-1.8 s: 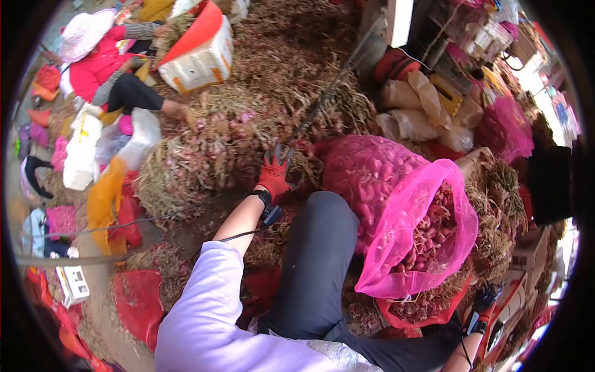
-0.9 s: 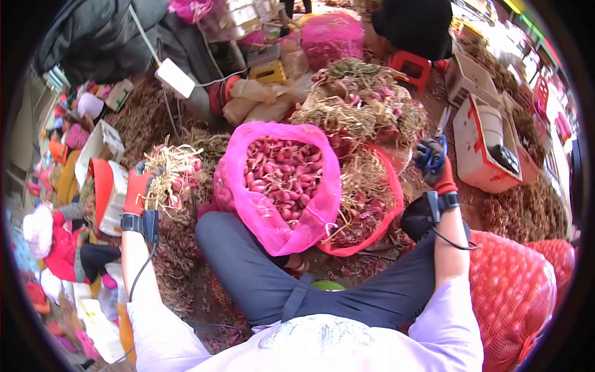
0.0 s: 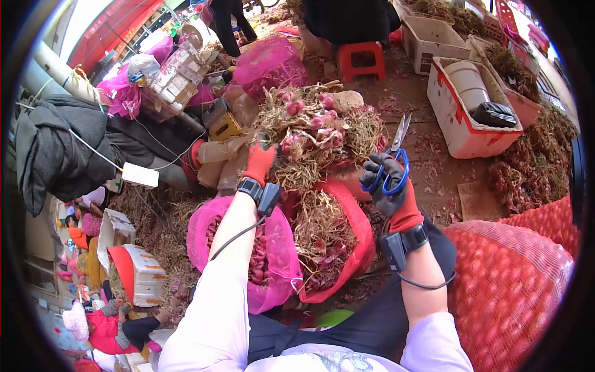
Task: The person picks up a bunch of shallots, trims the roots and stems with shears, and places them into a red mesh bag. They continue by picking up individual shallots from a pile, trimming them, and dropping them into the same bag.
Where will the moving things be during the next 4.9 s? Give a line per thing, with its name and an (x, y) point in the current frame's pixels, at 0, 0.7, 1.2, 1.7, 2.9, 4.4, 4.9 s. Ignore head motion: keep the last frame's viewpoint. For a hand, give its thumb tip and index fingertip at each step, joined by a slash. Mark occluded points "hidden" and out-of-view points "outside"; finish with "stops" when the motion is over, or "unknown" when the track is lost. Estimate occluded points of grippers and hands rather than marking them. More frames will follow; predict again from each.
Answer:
blue-handled shears: (395, 155) (410, 168) (396, 171) (371, 193) (387, 197) (379, 319) (373, 261)
pink mesh bag of trimmed shallots: (244, 249) (244, 249) (244, 249) (238, 243) (229, 221) stops
left hand: (271, 146)/(257, 139) (259, 156)/(257, 145) (280, 277)/(272, 251) (204, 232)/(213, 237) (182, 208)/(182, 213) (282, 278)/(276, 270) (290, 282)/(290, 272)
right hand: (385, 156)/(374, 154) (400, 166)/(389, 164) (388, 170)/(380, 170) (364, 193)/(362, 189) (383, 201)/(387, 203) (371, 330)/(378, 320) (365, 278)/(376, 270)

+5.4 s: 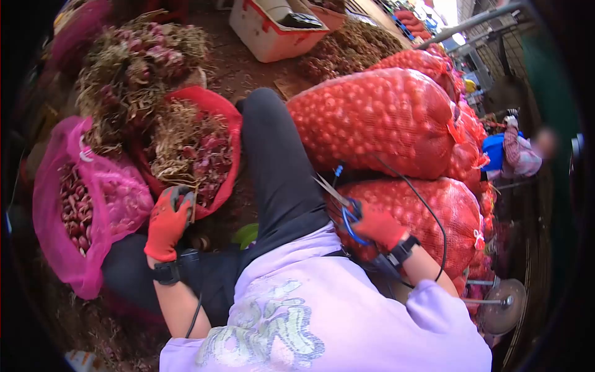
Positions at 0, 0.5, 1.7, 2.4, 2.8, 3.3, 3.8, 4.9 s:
blue-handled shears: (344, 205) (407, 235) (302, 78) (357, 140) (344, 169) (367, 74) hidden outside
left hand: (188, 200)/(185, 191) (184, 203)/(182, 198) (155, 185)/(158, 175) (349, 138)/(351, 116) (356, 176)/(349, 160) (338, 188)/(338, 181) (404, 170)/(414, 135) (281, 99)/(289, 96)
right hand: (348, 224)/(356, 209) (400, 256)/(399, 257) (316, 77)/(316, 66) (368, 131)/(354, 118) (364, 155)/(348, 141) (377, 78)/(377, 67) unknown

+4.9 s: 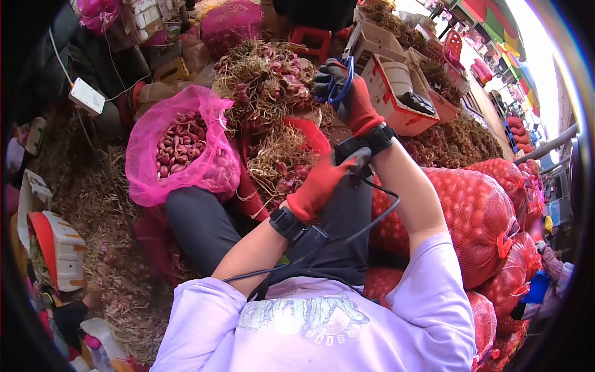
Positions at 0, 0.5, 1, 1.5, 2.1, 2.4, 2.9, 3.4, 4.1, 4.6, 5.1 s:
blue-handled shears: (345, 63) (338, 80) (338, 79) (338, 78) (338, 76) (326, 84) (305, 100) (300, 149) (306, 114) (370, 118) (342, 143)
left hand: (359, 156)/(367, 157) (356, 169)/(361, 171) unknown
right hand: (330, 65)/(323, 67) (328, 87)/(323, 86) unknown

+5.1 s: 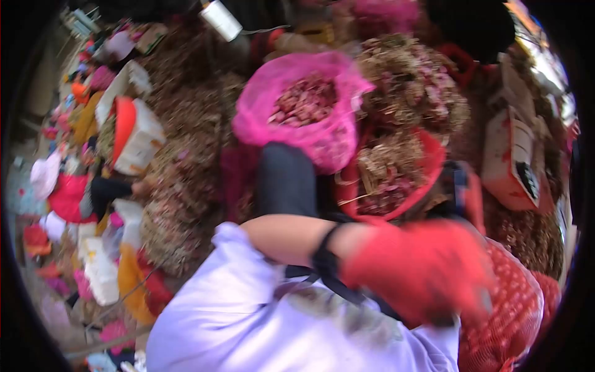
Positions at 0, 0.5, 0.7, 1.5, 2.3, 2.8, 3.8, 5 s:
blue-handled shears: (459, 181) (420, 196) (447, 184) (453, 172) (449, 173) (462, 183) (379, 193) (465, 166)
red mesh bag of trimmings: (392, 175) (392, 175) (392, 175) (392, 175) (397, 173) (405, 177) (393, 185) (394, 174)
left hand: (449, 319)/(487, 311) (353, 136)/(344, 100) (385, 94)/(386, 26) (406, 171)/(405, 143) (401, 201)/(410, 179) (382, 146)/(372, 139) (366, 122)/(366, 128) (397, 206)/(418, 183)
right hand: (449, 177)/(445, 165) (424, 205)/(431, 202) (444, 194)/(448, 193) (449, 177)/(455, 180) (438, 177)/(438, 177) (456, 194)/(465, 191) (379, 195)/(381, 193) (455, 169)/(454, 170)

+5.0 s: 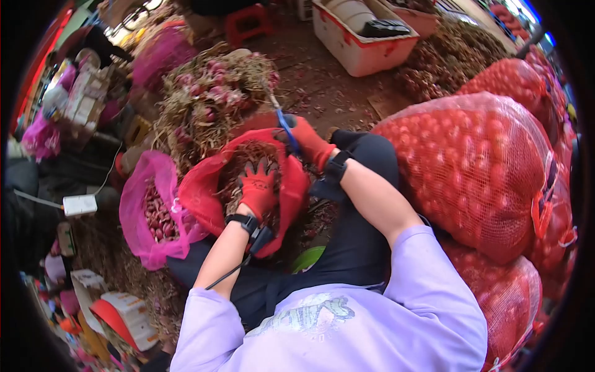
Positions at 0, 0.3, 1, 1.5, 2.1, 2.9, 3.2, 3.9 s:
blue-handled shears: (281, 116) (298, 99) (256, 184) (256, 170) (302, 164) (254, 113) (229, 140) (220, 152)
red mesh bag of trimmings: (244, 191) (251, 177) (255, 187) (243, 197) (253, 195) stops
small shallot cluster with stems: hidden hidden hidden hidden (164, 146) (190, 133) (180, 144) (177, 164)
left hand: (278, 200)/(275, 167) (296, 187)/(292, 156) (202, 183)/(195, 188) (236, 214)/(215, 189) (252, 226)/(258, 208) (199, 137)/(182, 136) (178, 143)/(181, 139) (178, 159)/(183, 155)
right hand: (274, 132)/(278, 130) (290, 119)/(290, 113) (267, 192)/(269, 178) (259, 170)/(268, 158) (311, 164)/(320, 149) (252, 131)/(265, 114) (229, 151)/(231, 147) (218, 159)/(227, 165)

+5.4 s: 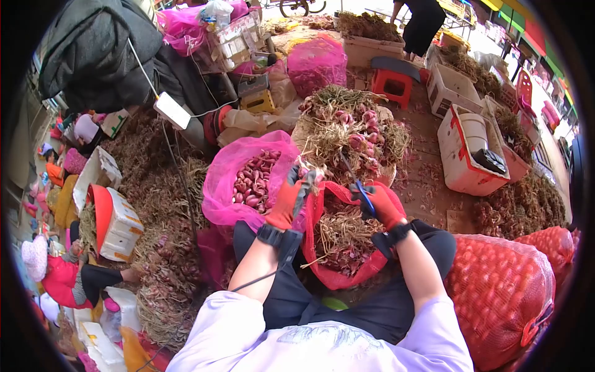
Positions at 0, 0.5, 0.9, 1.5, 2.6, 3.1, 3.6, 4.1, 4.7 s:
blue-handled shears: (357, 184) (369, 231) (369, 232) (369, 233) (358, 250) (362, 251) (359, 249) (362, 253) (370, 251)
small shallot cluster with stems: (306, 173) (349, 244) (349, 238) (350, 242) (338, 233) (335, 229) (333, 232) (342, 234) (341, 225)
left hand: (305, 176)/(310, 170) (347, 233)/(357, 241) (347, 236)/(354, 234) (344, 235)/(350, 231) (326, 231)/(335, 227) (328, 222)/(334, 219) (322, 220)/(337, 224) (332, 220)/(346, 224) (341, 228)/(340, 213)
right hand: (355, 193)/(351, 196) (359, 239)/(356, 236) (358, 239)/(357, 239) (358, 246)/(359, 238) (357, 263)/(369, 250) (356, 261)/(369, 252) (355, 261)/(367, 252) (356, 262)/(366, 261) (363, 260)/(376, 254)

